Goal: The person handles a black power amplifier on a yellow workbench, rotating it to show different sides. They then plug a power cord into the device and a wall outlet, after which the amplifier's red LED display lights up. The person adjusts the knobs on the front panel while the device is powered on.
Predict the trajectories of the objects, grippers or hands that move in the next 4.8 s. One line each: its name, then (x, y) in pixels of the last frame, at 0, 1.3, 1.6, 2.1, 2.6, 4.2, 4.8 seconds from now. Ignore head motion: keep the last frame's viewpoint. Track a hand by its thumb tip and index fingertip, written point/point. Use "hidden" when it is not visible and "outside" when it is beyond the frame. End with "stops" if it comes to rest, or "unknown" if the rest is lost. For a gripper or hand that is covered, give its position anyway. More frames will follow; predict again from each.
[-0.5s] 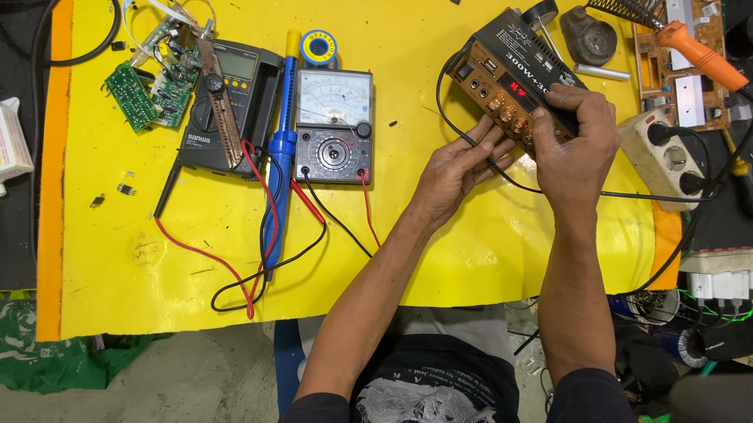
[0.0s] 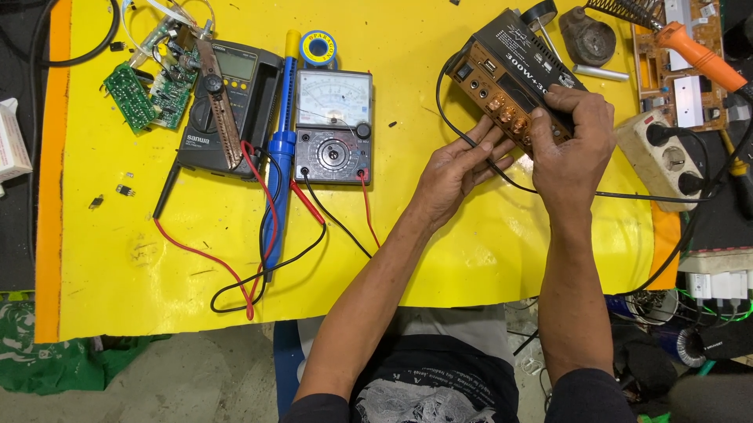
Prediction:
right hand: (541, 111)/(551, 101) (569, 144)/(578, 135) (537, 156)/(560, 148) (534, 146)/(549, 148) (536, 146)/(546, 146) stops

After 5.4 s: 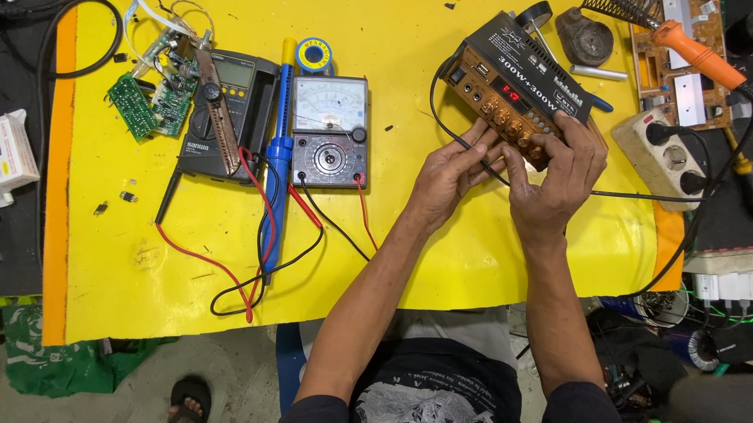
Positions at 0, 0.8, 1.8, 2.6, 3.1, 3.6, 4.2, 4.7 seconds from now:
right hand: (509, 139)/(533, 136) (498, 124)/(521, 127) (503, 125)/(517, 133) (501, 124)/(522, 126) (507, 142)/(529, 128) (510, 143)/(530, 131) (504, 127)/(517, 126) (506, 126)/(522, 119)

